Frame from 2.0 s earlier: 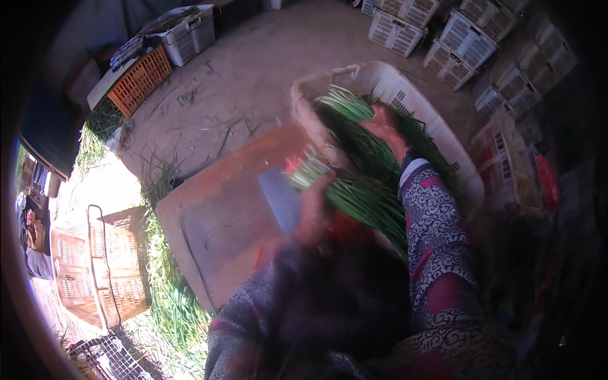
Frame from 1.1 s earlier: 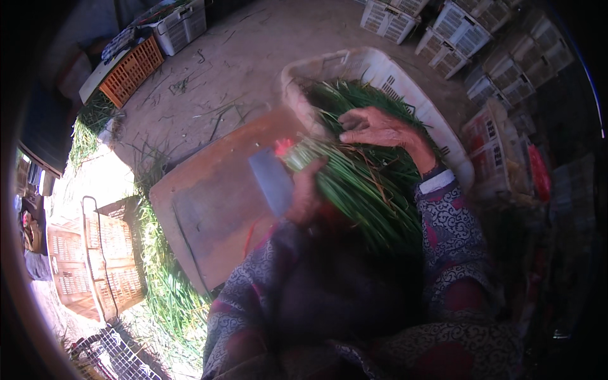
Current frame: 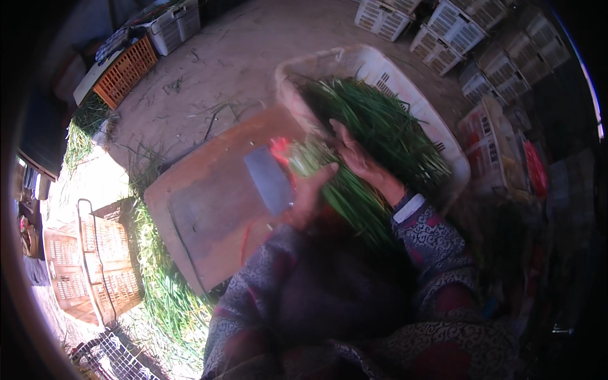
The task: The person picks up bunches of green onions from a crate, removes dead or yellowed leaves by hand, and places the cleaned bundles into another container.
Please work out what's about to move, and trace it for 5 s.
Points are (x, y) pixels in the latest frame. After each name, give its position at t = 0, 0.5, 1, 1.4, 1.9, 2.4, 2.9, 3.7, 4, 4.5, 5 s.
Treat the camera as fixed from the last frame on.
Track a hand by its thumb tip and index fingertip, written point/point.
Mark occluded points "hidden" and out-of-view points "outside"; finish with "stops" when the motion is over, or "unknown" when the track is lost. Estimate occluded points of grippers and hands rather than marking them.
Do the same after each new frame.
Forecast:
large bunch of green onions: (350, 190) (340, 190) (338, 191) (345, 195) (338, 214) (177, 283) (145, 359) (158, 338) (146, 352) (145, 360) (149, 358)
few green onion stalks: hidden hidden (358, 100) (362, 150) hidden hidden hidden hidden hidden hidden hidden
left hand: (333, 164)/(324, 146) (320, 164)/(317, 152) (317, 170)/(316, 159) (322, 170)/(323, 157) (320, 193)/(324, 179) (79, 259)/(81, 233) (73, 318)/(75, 293) (172, 351)/(173, 349) (167, 366)/(161, 357) outside/(157, 364) outside/(163, 366)
right hand: (333, 135)/(331, 125) (332, 99)/(343, 86) (348, 100)/(352, 97) (351, 150)/(347, 145) (374, 165)/(366, 154) (178, 300)/(188, 165) (134, 363)/(127, 348) (165, 291)/(168, 282) (127, 312)/(127, 287) (136, 332)/(144, 329) (124, 281)/(127, 285)

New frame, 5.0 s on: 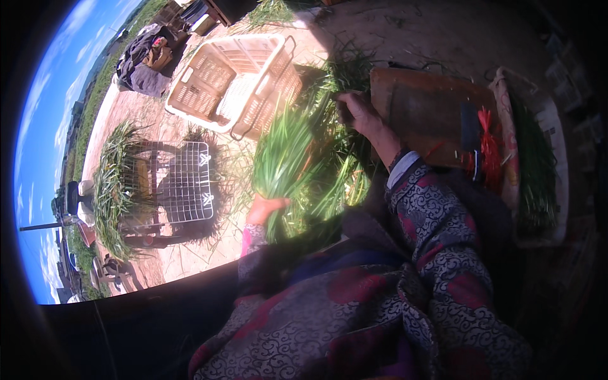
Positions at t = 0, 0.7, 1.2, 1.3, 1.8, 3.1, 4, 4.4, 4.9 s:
large bunch of green onions: (283, 163) (277, 163) (282, 164) (283, 165) (280, 157) (247, 159) (279, 164) (296, 174) (273, 170)
left hand: (289, 200)/(284, 180) (275, 197)/(276, 204) (277, 199)/(279, 202) (278, 198)/(281, 202) (277, 190)/(275, 202) (261, 197)/(266, 202) (282, 187)/(286, 185) (300, 197)/(304, 198) (274, 199)/(282, 195)
right hand: (334, 98)/(333, 103) (313, 133)/(313, 137) (328, 92)/(324, 93) (309, 120)/(310, 121) (341, 86)/(338, 84) (344, 148)/(344, 130) (331, 129)/(330, 133) (341, 139)/(341, 139) (366, 91)/(366, 92)

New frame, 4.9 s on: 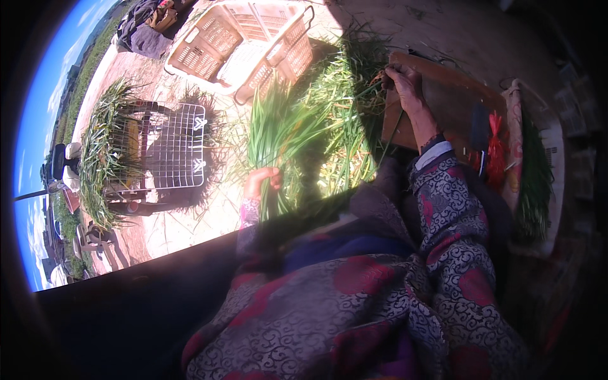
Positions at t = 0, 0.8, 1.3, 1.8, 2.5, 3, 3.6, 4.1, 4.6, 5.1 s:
large bunch of green onions: (275, 141) (293, 144) (296, 144) (298, 143) (302, 146) (294, 147) (302, 151) (322, 136) (311, 129) (340, 110)
left hand: (274, 171)/(283, 168) (290, 174)/(290, 180) (296, 175)/(301, 176) (302, 176)/(306, 175) (302, 177)/(307, 178) (294, 176)/(300, 177) (302, 175)/(304, 169) (317, 174)/(312, 158) (308, 167)/(288, 143) (346, 160)/(330, 131)
right hand: (383, 72)/(383, 73) (333, 110)/(331, 113) (336, 117)/(337, 121) (327, 121)/(334, 125) (336, 128)/(341, 130) (339, 90)/(334, 92) (380, 99)/(380, 96) (322, 167)/(318, 171) (319, 151)/(317, 156) (333, 147)/(330, 126)

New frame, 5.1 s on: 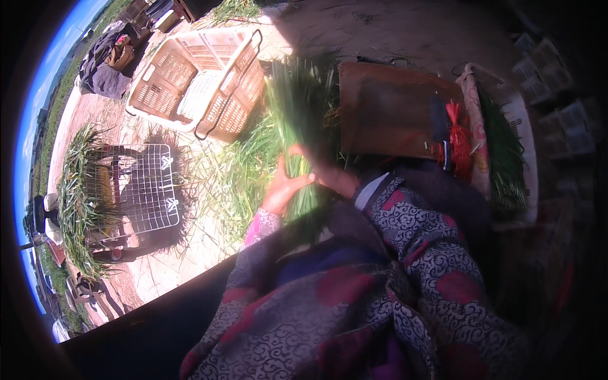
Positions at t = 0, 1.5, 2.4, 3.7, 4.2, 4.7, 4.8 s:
large bunch of green onions: (299, 128) (244, 158) (242, 166) (256, 166) (256, 168) (265, 170) (265, 168)
left hand: (311, 177)/(292, 151) (267, 201)/(267, 186) (256, 211)/(266, 205) (270, 217)/(276, 200) (274, 216)/(275, 202) (278, 214)/(273, 193) (276, 210)/(267, 188)
right hand: (298, 166)/(292, 146) (252, 119)/(260, 117) (285, 95)/(287, 87) (262, 133)/(274, 128) (328, 53)/(318, 53) (285, 133)/(289, 124) (288, 119)/(294, 120)

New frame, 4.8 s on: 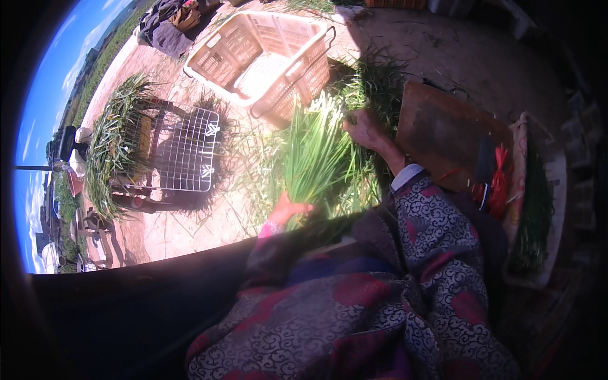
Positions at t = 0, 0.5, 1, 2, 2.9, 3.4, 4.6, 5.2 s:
large bunch of green onions: (312, 163) (318, 163) (315, 153) (328, 157) (330, 162) (324, 167) (323, 166) (323, 160)
left hand: (311, 206)/(308, 183) (313, 206)/(312, 187) (304, 194)/(299, 175) (303, 194)/(297, 166) (301, 198)/(299, 167) stops
right hand: (346, 123)/(351, 125) (340, 122)/(341, 110) (365, 96)/(361, 98) (366, 99)/(366, 103) (344, 121)/(348, 119) (336, 132)/(344, 128) (348, 147)/(355, 137) (353, 125)/(358, 121)

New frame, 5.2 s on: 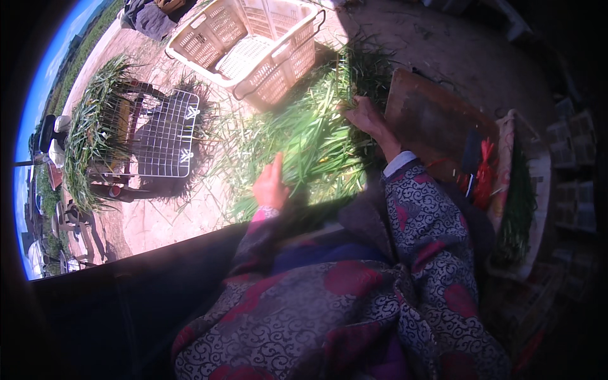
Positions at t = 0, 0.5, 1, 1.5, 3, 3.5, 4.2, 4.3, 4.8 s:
large bunch of green onions: (306, 144) (308, 146) (291, 142) (296, 146) (287, 140) (298, 146) (301, 144) (303, 150) (305, 149)
left hand: (281, 185)/(280, 154) (287, 177)/(274, 152) (283, 170)/(272, 157) (291, 173)/(280, 160) (292, 179)/(280, 161) (295, 180)/(286, 160) (292, 183)/(287, 163) stops
right hand: (338, 109)/(343, 105) (388, 83)/(387, 83) (347, 100)/(352, 103) (327, 112)/(327, 112) (353, 90)/(352, 95) (323, 113)/(330, 106) (339, 107)/(344, 102) (335, 121)/(340, 114) (344, 104)/(350, 100)

